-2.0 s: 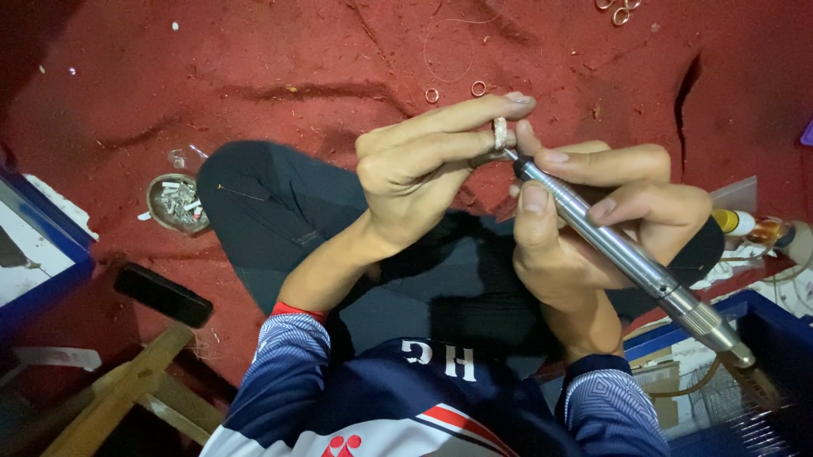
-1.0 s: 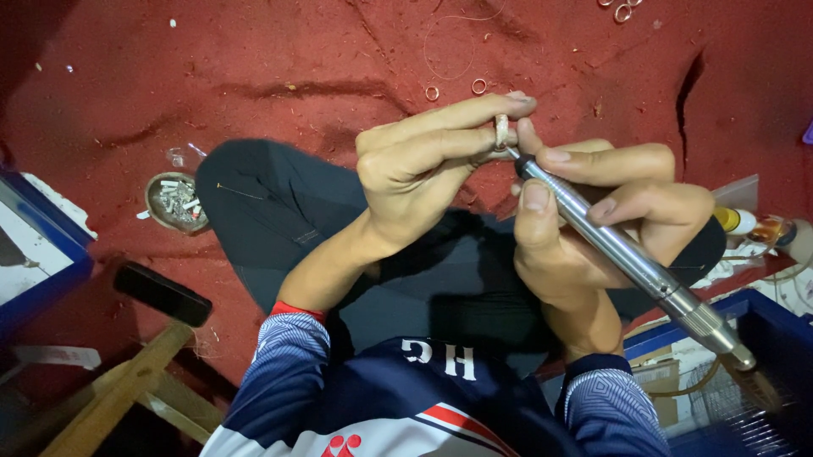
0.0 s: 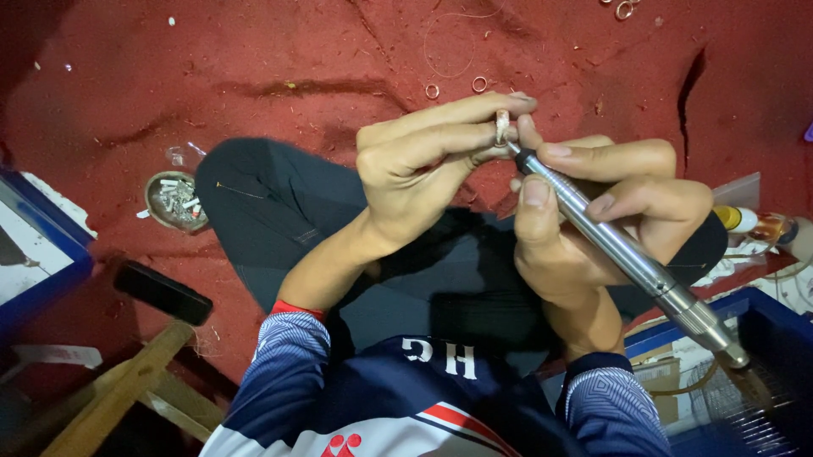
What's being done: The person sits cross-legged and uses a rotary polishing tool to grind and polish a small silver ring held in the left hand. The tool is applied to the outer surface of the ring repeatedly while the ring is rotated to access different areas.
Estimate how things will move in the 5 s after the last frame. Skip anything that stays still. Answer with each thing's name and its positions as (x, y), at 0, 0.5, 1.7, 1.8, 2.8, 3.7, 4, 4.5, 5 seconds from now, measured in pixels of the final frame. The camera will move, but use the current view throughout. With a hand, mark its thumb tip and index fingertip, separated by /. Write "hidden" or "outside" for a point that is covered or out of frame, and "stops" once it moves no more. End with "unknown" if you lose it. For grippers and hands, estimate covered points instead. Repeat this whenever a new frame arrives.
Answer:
metal rotary polishing tool: (628, 254) (624, 254) (620, 256) (618, 255) (620, 254) (617, 258) stops

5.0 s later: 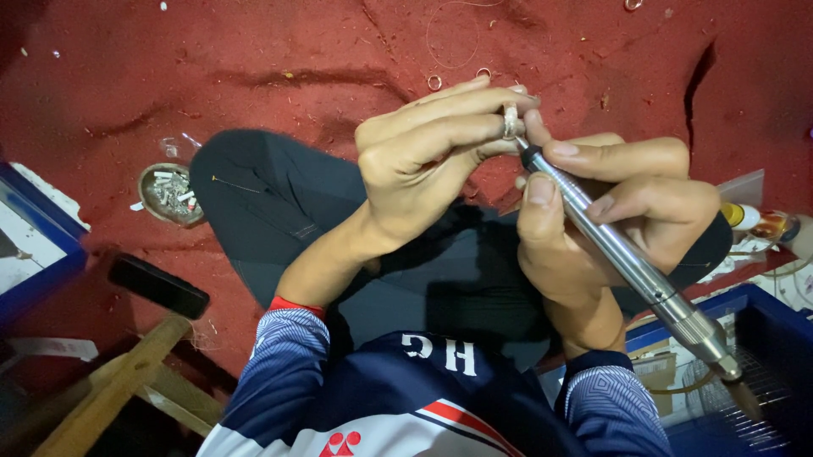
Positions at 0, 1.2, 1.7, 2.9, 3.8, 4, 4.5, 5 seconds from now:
metal rotary polishing tool: (626, 256) (623, 255) (624, 257) (625, 259) (620, 260) (622, 259) (620, 260) (685, 231)
left hand: (508, 137)/(513, 131) (490, 138)/(512, 124) (482, 139)/(517, 127) (493, 137)/(510, 129) (503, 138)/(508, 132) (498, 133)/(512, 129) (505, 137)/(512, 133) (524, 154)/(487, 96)
right hand: (542, 174)/(616, 196) (533, 170)/(602, 196) (535, 170)/(604, 199) (542, 166)/(604, 202) (529, 175)/(604, 199) (534, 171)/(598, 198) (537, 170)/(600, 202) (633, 152)/(707, 168)

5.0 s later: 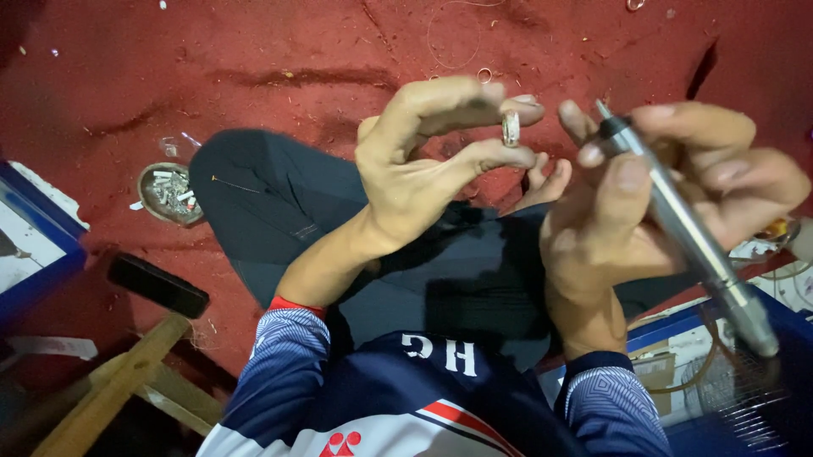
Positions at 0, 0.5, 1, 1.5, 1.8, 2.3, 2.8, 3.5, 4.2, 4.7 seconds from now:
small silver ring: (511, 129) (505, 142) (517, 107) (513, 116) (512, 115) (509, 113) (510, 113) stops
metal rotary polishing tool: (687, 228) (701, 111) (682, 197) (640, 248) (637, 249) (629, 246) (630, 246) (631, 252) stops
left hand: (526, 152)/(489, 94) (539, 172)/(494, 142) (532, 137)/(520, 97) (502, 132)/(509, 118) (497, 135)/(507, 120) (491, 132)/(504, 122) (487, 130)/(505, 118) (476, 130)/(507, 121) (473, 139)/(509, 122) (474, 131)/(510, 121)
right hand: (636, 149)/(711, 166) (669, 90)/(682, 84) (576, 137)/(675, 153) (527, 161)/(621, 195) (529, 155)/(624, 199) (527, 154)/(618, 196) (527, 154)/(618, 196) (529, 157)/(616, 198) (531, 166)/(618, 207) (535, 169)/(621, 204)

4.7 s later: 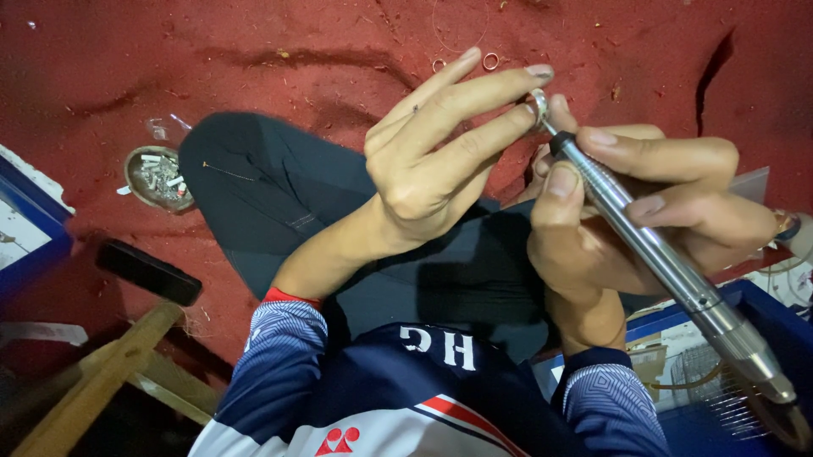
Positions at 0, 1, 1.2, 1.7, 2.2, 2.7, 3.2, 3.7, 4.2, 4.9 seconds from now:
small silver ring: (537, 107) (539, 112) (536, 112) (531, 119) (528, 123) (522, 120) (520, 121) (519, 121) (523, 121) (530, 133)
metal rotary polishing tool: (664, 260) (655, 265) (655, 269) (651, 272) (639, 276) (628, 268) (622, 271) (625, 270) (677, 251) (687, 275)
left hand: (494, 119)/(533, 109) (519, 128)/(533, 117) (518, 129)/(534, 120) (520, 131)/(533, 124) (510, 124)/(527, 125) (513, 130)/(523, 123) (516, 132)/(523, 122) (519, 136)/(519, 123) (529, 147)/(528, 128) (529, 153)/(535, 142)
right hand: (564, 163)/(657, 203) (561, 164)/(647, 200) (552, 170)/(638, 201) (549, 176)/(632, 206) (540, 177)/(617, 205) (540, 175)/(610, 203) (535, 177)/(608, 207) (534, 176)/(604, 205) (594, 150)/(672, 196) (557, 183)/(672, 228)

